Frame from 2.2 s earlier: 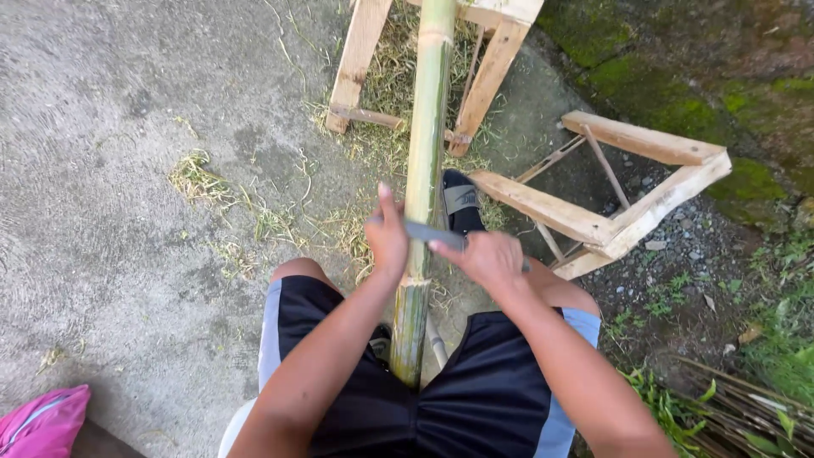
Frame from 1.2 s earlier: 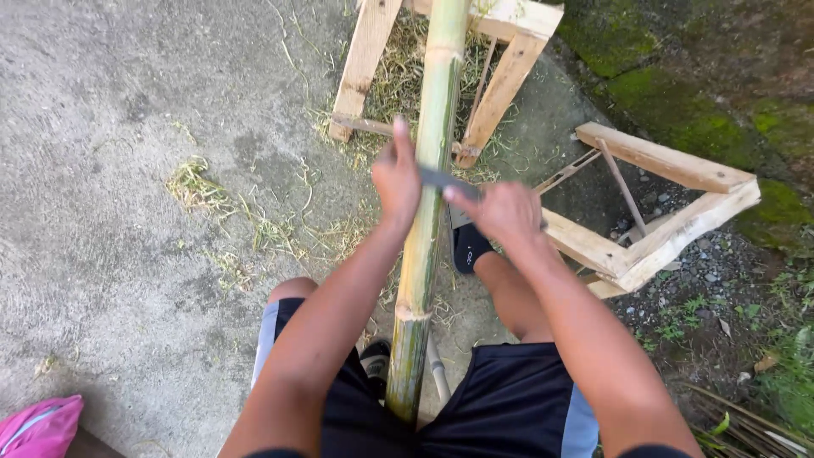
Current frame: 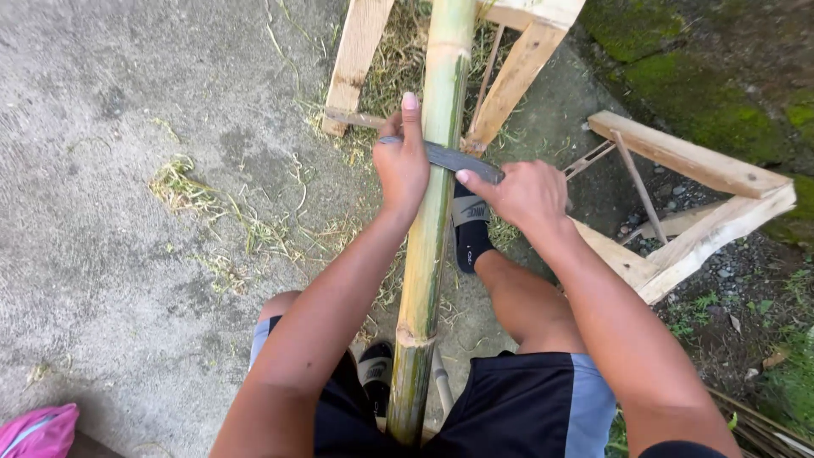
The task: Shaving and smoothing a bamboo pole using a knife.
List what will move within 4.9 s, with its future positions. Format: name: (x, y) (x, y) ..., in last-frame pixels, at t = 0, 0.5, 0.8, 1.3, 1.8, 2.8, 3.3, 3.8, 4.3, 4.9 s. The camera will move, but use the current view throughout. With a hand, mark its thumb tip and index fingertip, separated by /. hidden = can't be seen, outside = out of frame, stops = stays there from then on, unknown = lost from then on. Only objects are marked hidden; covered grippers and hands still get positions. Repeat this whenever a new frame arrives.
green bamboo pole: (434, 184) (434, 184) (434, 184) (451, 195) (453, 217) (464, 179) (466, 158) (464, 153) (466, 148) (463, 156)
long steel knife: (471, 167) (475, 135) (486, 54) (542, 270) (501, 257) (483, 210) (489, 168) (481, 139) (490, 193) (486, 49)
left hand: (410, 89)/(408, 104) (418, 58)/(415, 86) (437, 0)/(424, 10) (454, 306)/(431, 286) (454, 348)/(414, 310) (474, 327)/(437, 306) (478, 318)/(441, 295) (476, 314)/(439, 294) (473, 312)/(436, 290) (469, 315)/(432, 293)
right hand: (461, 169)/(513, 184) (465, 145)/(520, 164) (476, 64)/(523, 92) (521, 283)/(529, 310) (487, 284)/(494, 294) (481, 245)/(525, 236) (487, 202)/(533, 197) (494, 148)/(540, 141) (495, 179)/(539, 155) (488, 86)/(537, 94)

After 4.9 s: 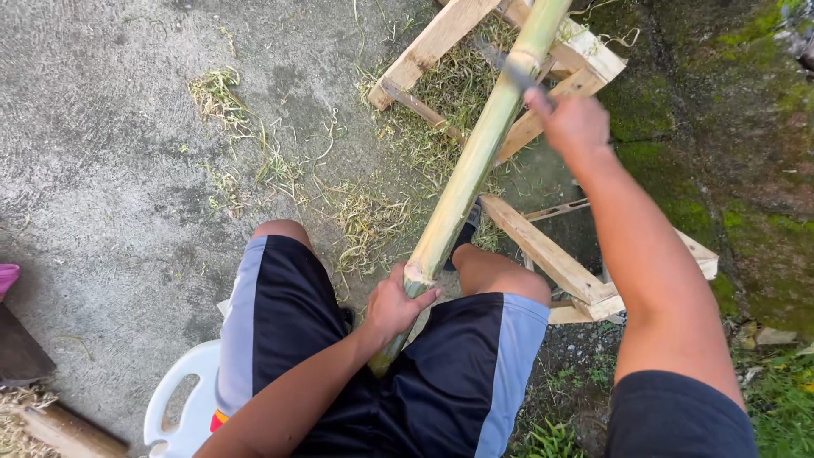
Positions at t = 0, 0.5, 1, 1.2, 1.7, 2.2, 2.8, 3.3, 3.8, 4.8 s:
green bamboo pole: (477, 158) (478, 154) (466, 176) (462, 187) stops
long steel knife: (524, 81) (535, 94) (435, 297) (430, 313) (443, 325) (453, 304) (448, 317) (453, 304) (458, 280) (470, 271)
left hand: (439, 291)/(410, 266) (438, 292)/(410, 267) (423, 312)/(398, 285) (431, 368)/(418, 342) (447, 287)/(437, 261) (457, 267)/(445, 254) (453, 270)/(445, 247) (458, 261)/(450, 233) (460, 236)/(451, 212) (478, 222)/(468, 197)
right hand: (517, 110)/(548, 134) (534, 116)/(558, 145) (435, 309)/(445, 309) (426, 322)/(445, 328) (420, 327)/(447, 335) (429, 312)/(452, 318) (431, 319)/(454, 326) (432, 312)/(456, 320) (438, 286)/(462, 300) (447, 274)/(474, 291)

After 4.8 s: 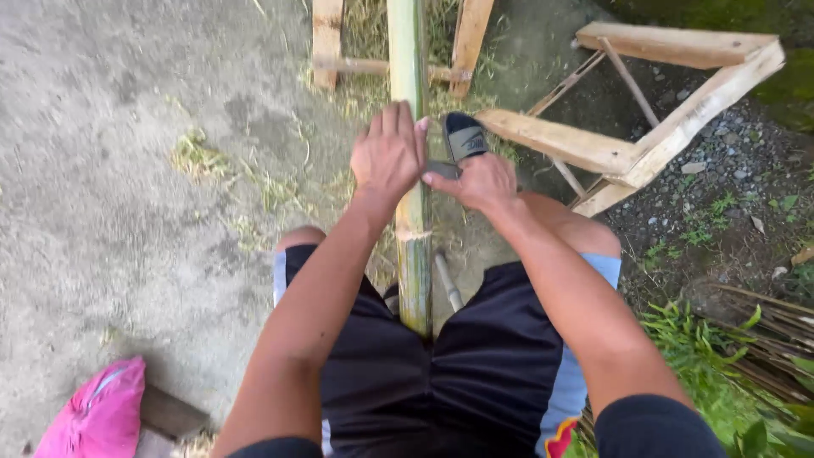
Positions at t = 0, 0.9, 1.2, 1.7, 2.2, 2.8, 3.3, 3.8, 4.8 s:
long steel knife: (443, 170) (436, 121) (435, 97) (433, 81) (437, 48) (431, 18) (432, 12) outside (431, 12)
left hand: (417, 120)/(398, 101) (411, 66)/(390, 66) (411, 37)/(392, 42) (407, 11)/(389, 22) outside outside outside outside outside
right hand: (423, 185)/(468, 188) (420, 132)/(462, 139) (419, 119)/(464, 128) (415, 83)/(461, 98) (416, 59)/(461, 70) (413, 20)/(466, 38) (412, 24)/(465, 41) (408, 0)/(469, 19) (412, 27)/(457, 46)

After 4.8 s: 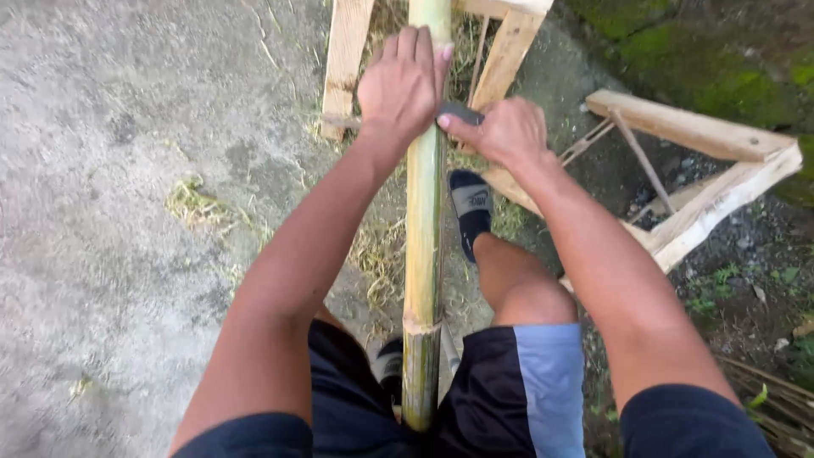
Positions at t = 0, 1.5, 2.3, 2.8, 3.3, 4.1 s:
green bamboo pole: (426, 176) (426, 176) (441, 180) (442, 179) (438, 182) (435, 192)
long steel knife: (463, 114) (497, 23) (453, 180) (473, 46) (459, 28) (471, 15)
right hand: (441, 128)/(485, 143) (464, 40)/(495, 85) (469, 203)/(490, 217) (464, 82)/(506, 73) (461, 44)/(506, 51) (463, 62)/(514, 70)

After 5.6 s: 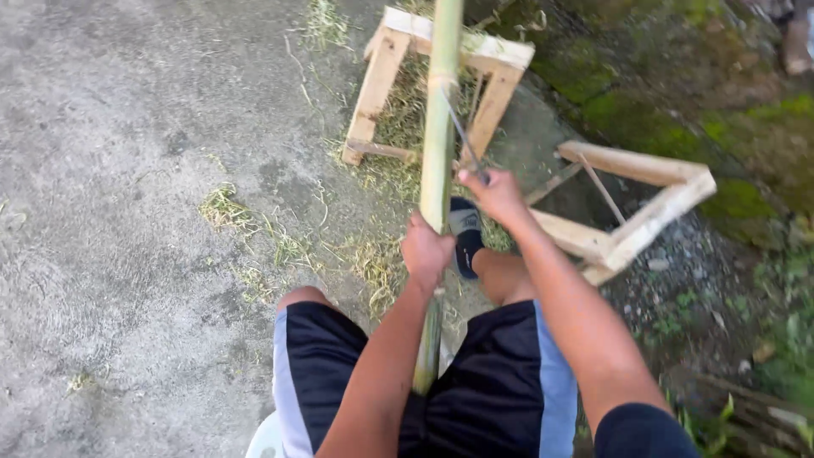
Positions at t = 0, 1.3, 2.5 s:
green bamboo pole: (435, 184) (459, 214) (459, 214)
long steel knife: (469, 150) (459, 311) (456, 308)
left hand: (449, 238)/(421, 221) (452, 272)/(433, 270) (451, 265)/(429, 252)
right hand: (462, 175)/(473, 191) (447, 321)/(475, 323) (445, 311)/(471, 315)

